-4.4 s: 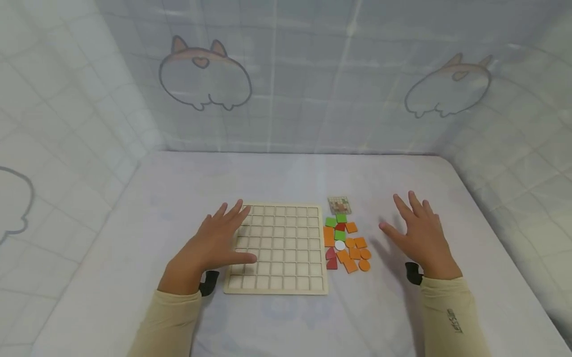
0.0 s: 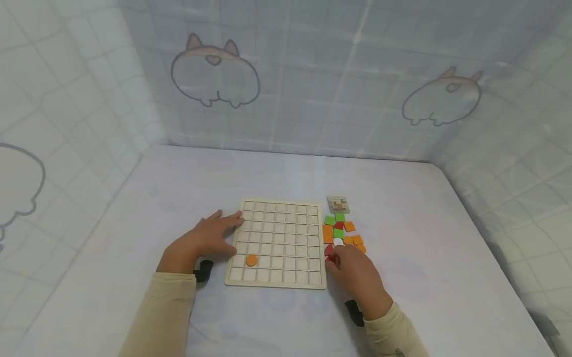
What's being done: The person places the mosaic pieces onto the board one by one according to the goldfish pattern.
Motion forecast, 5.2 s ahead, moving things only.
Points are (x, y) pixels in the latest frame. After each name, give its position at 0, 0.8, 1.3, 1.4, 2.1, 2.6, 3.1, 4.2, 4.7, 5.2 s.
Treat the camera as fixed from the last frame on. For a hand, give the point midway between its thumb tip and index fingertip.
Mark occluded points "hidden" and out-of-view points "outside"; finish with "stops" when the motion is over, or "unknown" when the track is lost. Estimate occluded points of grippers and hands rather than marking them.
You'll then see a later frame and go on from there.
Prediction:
red quarter-circle tile: (331, 260) (337, 260) (333, 266) (332, 265) (273, 263) (265, 261) stops
orange square tile: (349, 264) (349, 264) (349, 264) (349, 264) (349, 264) (349, 264) (349, 264) (349, 260) (350, 263) (331, 258)
right hand: (321, 267) (323, 266) (323, 271) (324, 273) (268, 271) (255, 269) (258, 268) (333, 257) (342, 268) (321, 262)

